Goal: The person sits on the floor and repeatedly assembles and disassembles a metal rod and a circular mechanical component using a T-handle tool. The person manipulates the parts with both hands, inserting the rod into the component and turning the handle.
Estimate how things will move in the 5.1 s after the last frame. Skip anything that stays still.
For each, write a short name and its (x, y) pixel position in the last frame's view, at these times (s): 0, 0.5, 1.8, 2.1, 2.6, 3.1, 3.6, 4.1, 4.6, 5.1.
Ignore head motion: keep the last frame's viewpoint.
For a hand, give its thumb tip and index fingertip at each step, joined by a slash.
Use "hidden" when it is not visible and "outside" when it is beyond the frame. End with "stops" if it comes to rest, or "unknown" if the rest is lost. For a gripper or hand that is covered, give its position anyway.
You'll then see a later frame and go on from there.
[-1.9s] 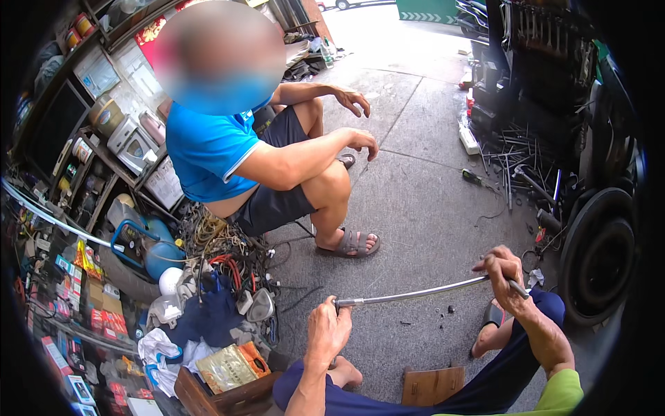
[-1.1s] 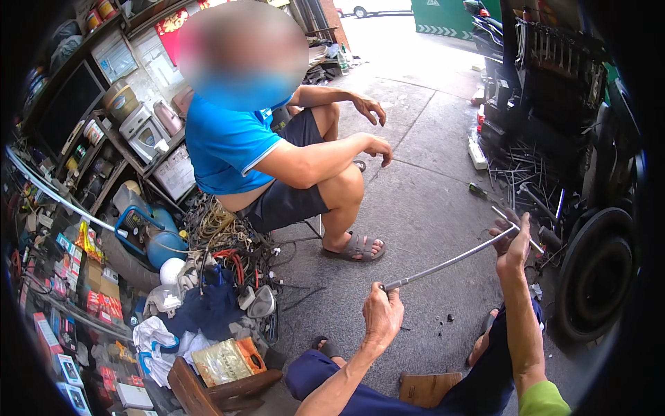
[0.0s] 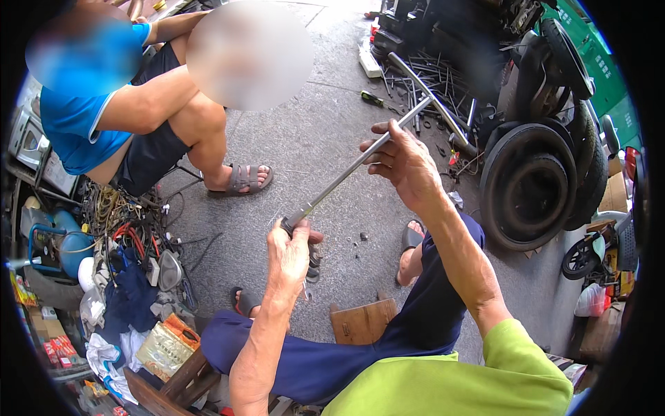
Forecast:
metal T-handle socket wrench: (369, 153) (354, 169) (363, 174) (368, 172) (370, 172) (364, 169) (369, 172) (374, 169) (380, 171) (375, 176)
round black horn with bracket: (306, 253) (260, 226) (271, 232) (276, 231) (284, 238) (268, 225) (265, 226) (274, 240) (278, 246) (281, 250)
left hand: (305, 217)/(309, 228) (274, 210)/(271, 204) (282, 215)/(286, 214) (287, 218)/(291, 218) (285, 215)/(288, 214) (285, 213)/(288, 217) (279, 216)/(281, 216) (274, 223)/(275, 219) (279, 218)/(282, 220) (280, 217)/(285, 223)
right hand: (396, 124)/(375, 131) (382, 139)/(380, 168) (399, 132)/(371, 164) (387, 144)/(392, 170) (389, 157)/(389, 169) (393, 146)/(384, 159) (385, 145)/(386, 170) (376, 154)/(378, 176) (386, 172)/(376, 168) (386, 174)/(375, 169)

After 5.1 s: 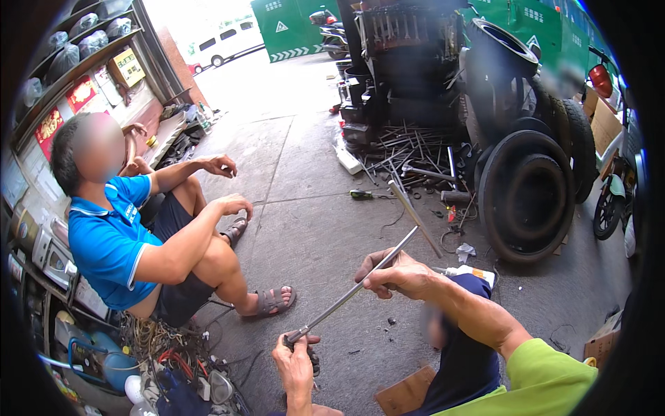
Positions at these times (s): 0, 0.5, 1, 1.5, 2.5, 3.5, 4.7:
round black horn with bracket: (308, 357) (319, 365) (329, 365) (337, 361) (344, 363) (297, 341) (278, 344)
small metal combination spanner: hidden hidden (327, 384) (336, 379) (340, 378) hidden hidden
left hand: (300, 333)/(306, 336) (310, 340)/(316, 341) (319, 341)/(328, 342) (328, 338)/(335, 339) (335, 338)/(342, 341) (306, 329)/(311, 334) (288, 331)/(292, 332)
right hand: (365, 282)/(360, 279) (351, 284)/(361, 284) (354, 280)/(353, 280) (363, 282)/(362, 281) (364, 290)/(364, 289) (362, 268)/(358, 275) (415, 224)/(387, 230)

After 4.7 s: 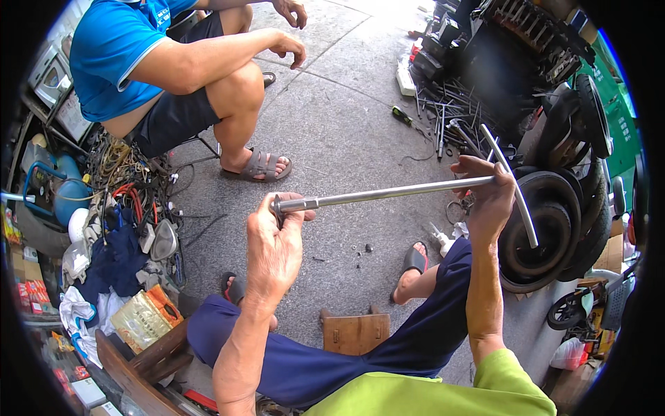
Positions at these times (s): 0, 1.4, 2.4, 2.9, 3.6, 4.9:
metal T-handle socket wrench: (395, 191) (420, 226) (351, 241) (340, 251) (348, 244) (396, 210)
round black horn with bracket: (279, 212) (296, 237) (236, 235) (224, 244) (236, 249) (256, 252)
left hand: (301, 201)/(303, 205) (313, 219)/(316, 230) (249, 226)/(246, 234) (239, 232)/(236, 240) (254, 240)/(253, 245) (211, 207)/(241, 209)
right hand: (501, 167)/(464, 155) (504, 229)/(559, 168) (429, 237)/(447, 244) (403, 264)/(433, 254) (417, 250)/(443, 247) (443, 190)/(448, 225)

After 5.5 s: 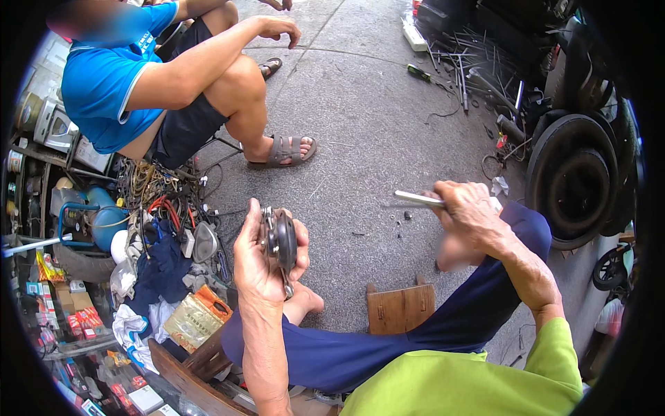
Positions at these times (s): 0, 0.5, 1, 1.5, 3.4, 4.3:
metal T-handle socket wrench: (428, 204) (393, 217) (389, 211) (383, 219) (389, 224) (402, 218)
round black horn with bracket: (281, 240) (338, 234) (368, 232) (367, 239) (371, 245) (376, 249)
small metal combination spanner: (285, 279) (315, 268) (320, 247) (326, 225) (335, 227) (353, 227)
left hand: (250, 203)/(287, 215) (310, 212)/(321, 212) (357, 230)/(352, 208) (356, 223)/(356, 213) (352, 218)/(357, 213) (364, 229)/(367, 207)
right hand: (428, 199)/(443, 204) (394, 212)/(387, 227) (380, 215)/(373, 221) (384, 226)/(377, 242) (382, 244)/(380, 230) (394, 254)/(381, 225)

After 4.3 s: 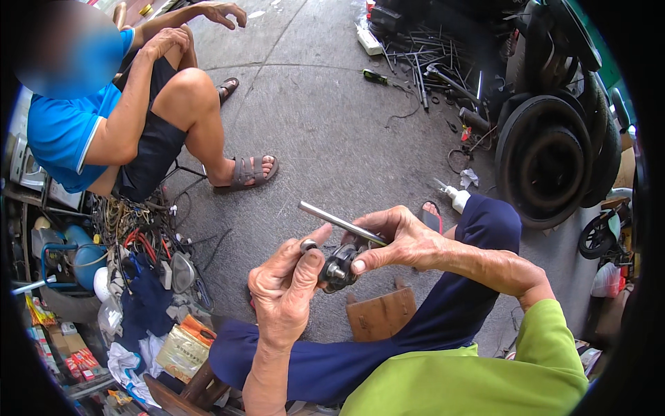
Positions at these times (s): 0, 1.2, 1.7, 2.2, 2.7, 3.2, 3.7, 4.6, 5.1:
metal T-handle socket wrench: (362, 232) (359, 232) (364, 223) (373, 219) (370, 220) (366, 212) (362, 212) (350, 212) (364, 215)
round black horn with bracket: (338, 267) (338, 257) (342, 256) (342, 249) (344, 259) (336, 248) stops
small metal combination spanner: (309, 250) (319, 247) (321, 246) hidden hidden hidden (321, 277) (319, 269) (330, 276)
left hand: (319, 252)/(322, 227) (322, 247)/(325, 229) (322, 246)/(321, 236) (320, 249)/(321, 228) (333, 252)/(326, 221) (320, 251)/(313, 222) (322, 254)/(318, 235) (352, 254)/(329, 244) (342, 242)/(338, 218)
right hand: (356, 270)/(343, 241) (347, 259)/(342, 237) (350, 259)/(351, 231) (349, 254)/(359, 224) (357, 252)/(360, 231) (346, 245)/(356, 224) (343, 243)/(357, 229) (350, 242)/(340, 233) (344, 237)/(356, 234)

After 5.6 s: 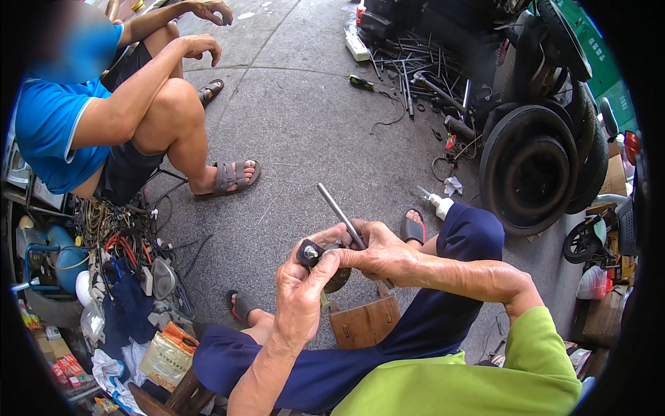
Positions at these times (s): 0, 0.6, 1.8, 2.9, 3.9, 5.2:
metal T-handle socket wrench: (351, 229) (348, 234) (283, 214) (287, 222) (294, 239) (299, 234)
round black horn with bracket: (325, 264) (238, 251) (141, 265) (147, 265) (173, 261) (177, 246)
left hand: (332, 254)/(340, 237) (243, 233)/(250, 222) (142, 253)/(139, 241) (165, 242)/(148, 240) (192, 250)/(182, 240) (191, 243)/(181, 226)
right hand: (328, 255)/(342, 251) (328, 257)/(342, 253) (397, 160)/(386, 180) (386, 182)/(376, 207) (384, 207)/(370, 222) (374, 221)/(356, 227)

